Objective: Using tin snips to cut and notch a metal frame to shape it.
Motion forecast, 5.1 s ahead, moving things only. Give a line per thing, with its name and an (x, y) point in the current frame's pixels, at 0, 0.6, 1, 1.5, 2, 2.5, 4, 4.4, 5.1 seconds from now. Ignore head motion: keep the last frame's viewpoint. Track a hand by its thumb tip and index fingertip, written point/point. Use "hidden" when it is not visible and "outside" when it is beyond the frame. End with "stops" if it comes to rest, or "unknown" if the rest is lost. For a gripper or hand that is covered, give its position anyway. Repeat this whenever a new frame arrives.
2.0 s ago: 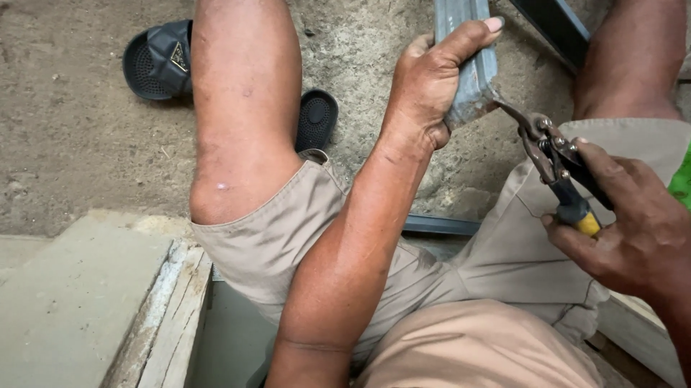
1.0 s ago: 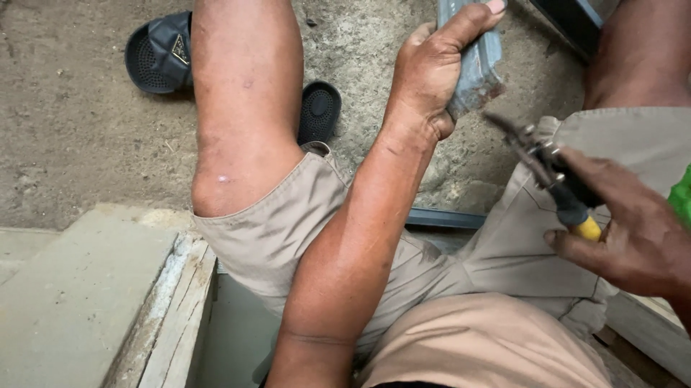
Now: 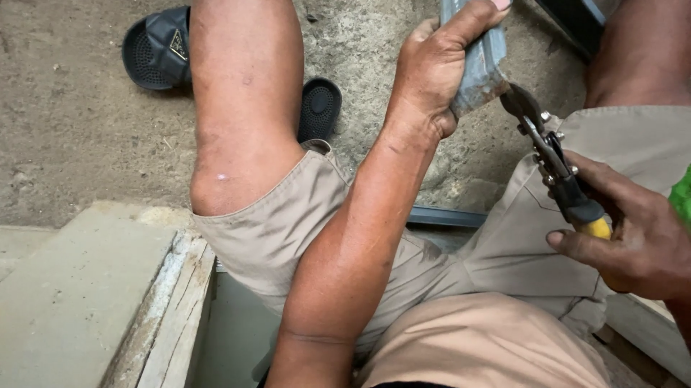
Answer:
tin snips with yellow and black handles: (554, 160) (560, 150) (559, 147) (548, 143) (534, 154) (533, 158) (545, 146) (546, 145) (557, 141)
right hand: (561, 246)/(559, 167) (567, 238)/(571, 151) (572, 224)/(566, 142) (562, 215)/(566, 138) (538, 222)/(548, 151) (532, 233)/(542, 166) (550, 225)/(560, 138) (551, 221)/(559, 137) (543, 208)/(565, 124)

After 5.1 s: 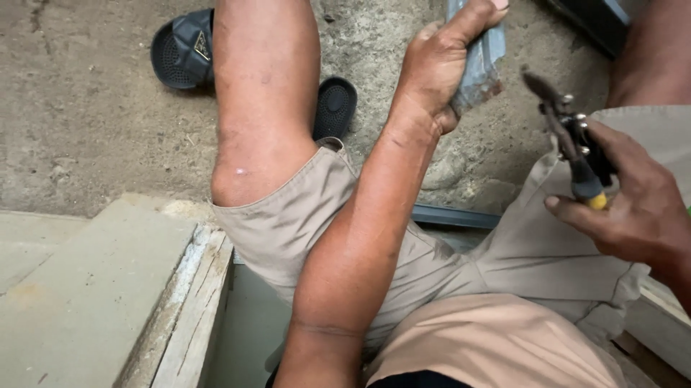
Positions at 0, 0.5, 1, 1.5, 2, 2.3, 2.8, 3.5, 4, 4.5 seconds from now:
tin snips with yellow and black handles: (568, 138) (542, 146) (538, 138) (548, 142) (552, 135) (543, 139) (554, 138) (549, 132) (550, 133) (559, 119)
right hand: (554, 207)/(575, 121) (554, 222)/(550, 141) (557, 211)/(542, 163) (569, 209)/(551, 157) (560, 194)/(560, 142) (560, 212)/(553, 139) (587, 214)/(554, 138) (568, 202)/(564, 124) (577, 220)/(551, 135) (577, 181)/(572, 117)

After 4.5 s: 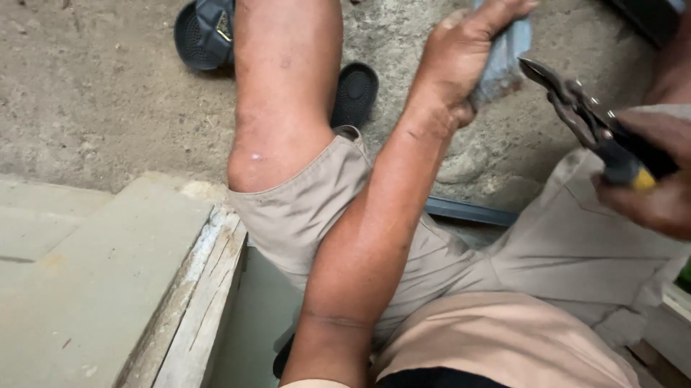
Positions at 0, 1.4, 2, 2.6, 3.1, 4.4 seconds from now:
tin snips with yellow and black handles: (588, 121) (584, 122) (578, 120) (625, 92) outside outside
bent galvanized metal channel frame: (504, 45) outside outside outside outside outside
left hand: (513, 3)/(518, 27) (519, 58)/(517, 9) outside outside outside outside
right hand: (604, 188)/(603, 120) (565, 175)/(556, 144) (559, 179)/(534, 140) (594, 172)/(583, 108) outside/(685, 83) outside

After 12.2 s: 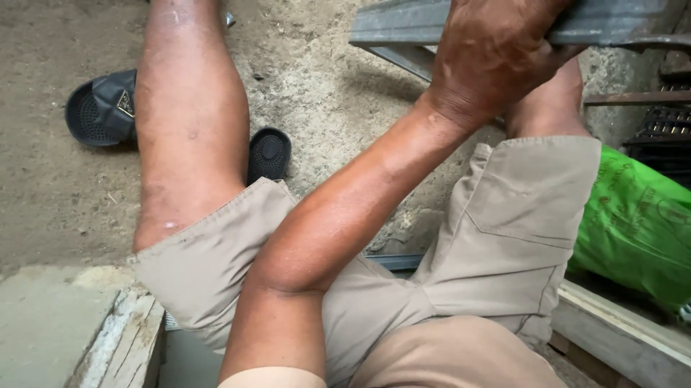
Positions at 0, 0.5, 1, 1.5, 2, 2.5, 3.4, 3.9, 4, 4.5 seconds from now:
tin snips with yellow and black handles: hidden hidden (593, 146) (500, 141) (472, 143) (433, 151) (429, 107) (432, 95) (430, 96) (428, 91)
bent galvanized metal channel frame: (432, 24) (457, 29) (481, 34) (505, 25) (533, 32) (538, 30) outside outside (533, 1) (540, 3)

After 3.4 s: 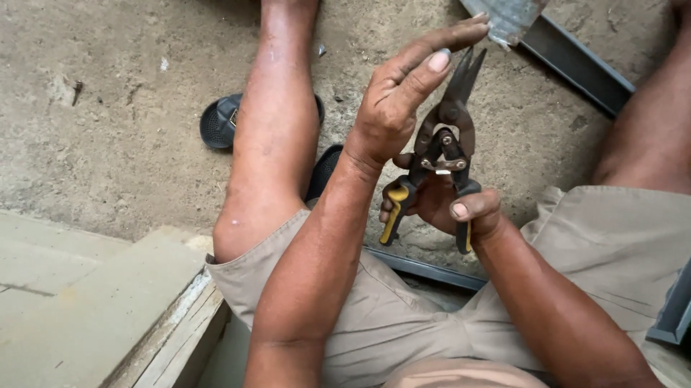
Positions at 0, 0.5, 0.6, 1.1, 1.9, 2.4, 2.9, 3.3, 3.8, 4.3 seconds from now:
tin snips with yellow and black handles: (443, 151) (443, 140) (443, 141) (442, 136) (445, 126) (439, 126) (447, 131) (462, 136) (466, 139) (466, 145)
left hand: (443, 67)/(476, 38) (453, 72)/(477, 34) (456, 75)/(478, 36) (458, 75)/(479, 38) (457, 65)/(477, 27) (461, 65)/(482, 30) (469, 66)/(485, 22) (472, 78)/(486, 28) (478, 76)/(489, 29) (480, 81)/(488, 30)
right hand: (461, 214)/(400, 164) (456, 205)/(405, 152) (452, 206)/(401, 157) (446, 204)/(404, 153) (436, 187)/(403, 144) (414, 177)/(401, 144) (434, 195)/(402, 162) (457, 201)/(410, 160) (464, 206)/(416, 159) (480, 214)/(419, 169)

